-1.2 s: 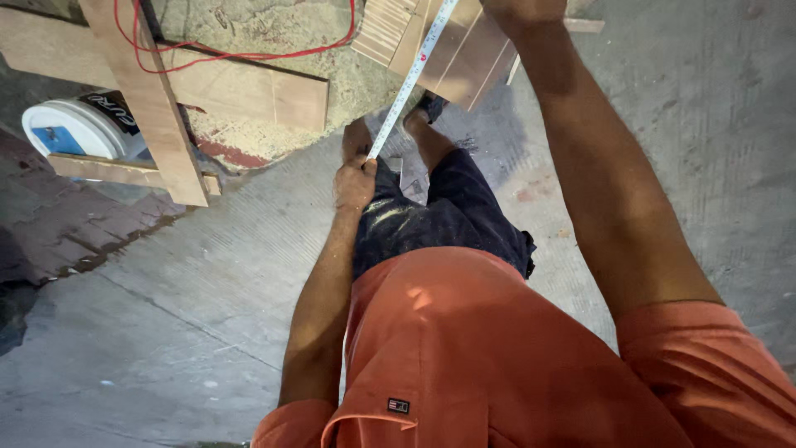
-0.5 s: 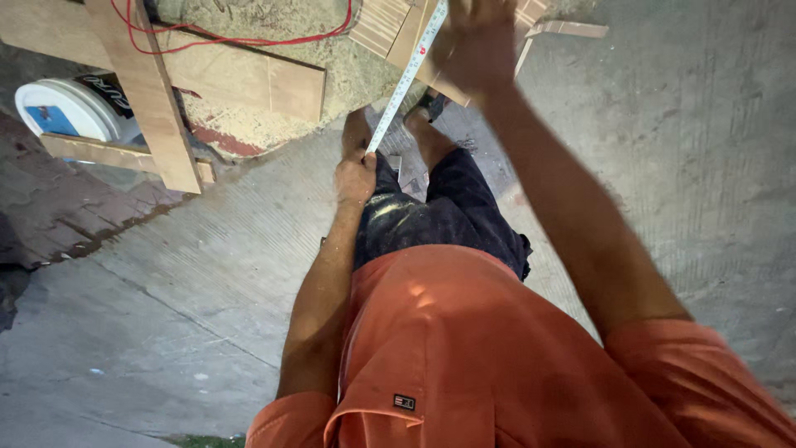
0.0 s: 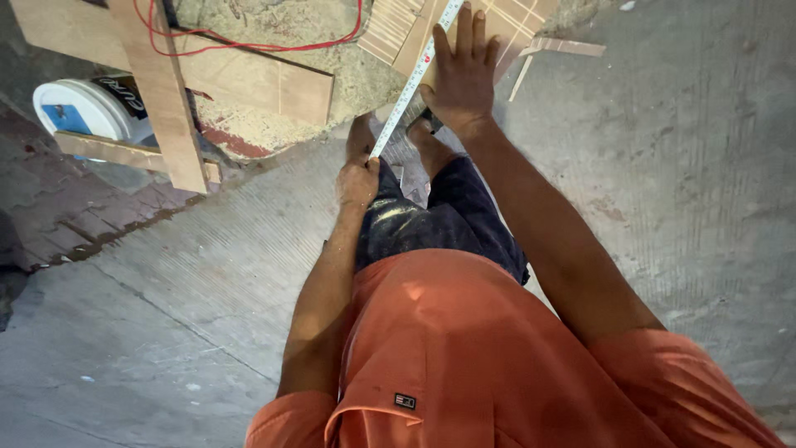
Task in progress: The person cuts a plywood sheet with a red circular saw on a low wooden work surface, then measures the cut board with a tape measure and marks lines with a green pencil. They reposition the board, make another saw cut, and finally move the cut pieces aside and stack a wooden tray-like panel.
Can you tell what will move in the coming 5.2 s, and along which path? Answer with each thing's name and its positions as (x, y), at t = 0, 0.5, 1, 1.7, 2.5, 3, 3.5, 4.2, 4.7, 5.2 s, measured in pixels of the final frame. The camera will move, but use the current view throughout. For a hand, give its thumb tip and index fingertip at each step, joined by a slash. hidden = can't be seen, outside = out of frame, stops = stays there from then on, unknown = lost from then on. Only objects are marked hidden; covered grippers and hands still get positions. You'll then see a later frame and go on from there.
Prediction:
blue tape measure: (407, 95) (407, 87) (376, 9) (393, 67) (402, 46) outside (442, 37) hidden hidden outside
plywood board with saw grooves: (448, 31) (448, 31) outside (787, 18) outside hidden hidden hidden hidden hidden
left hand: (377, 154)/(370, 155) (379, 146)/(370, 149) (345, 154)/(341, 156) (327, 162)/(324, 161) (348, 135)/(342, 139) (430, 131)/(425, 142) (424, 153)/(416, 155) outside outside outside
right hand: (417, 84)/(436, 15) (407, 79)/(430, 3) (491, 30)/(495, 21) (580, 34)/(576, 11) (707, 41)/(704, 9) outside outside outside outside outside

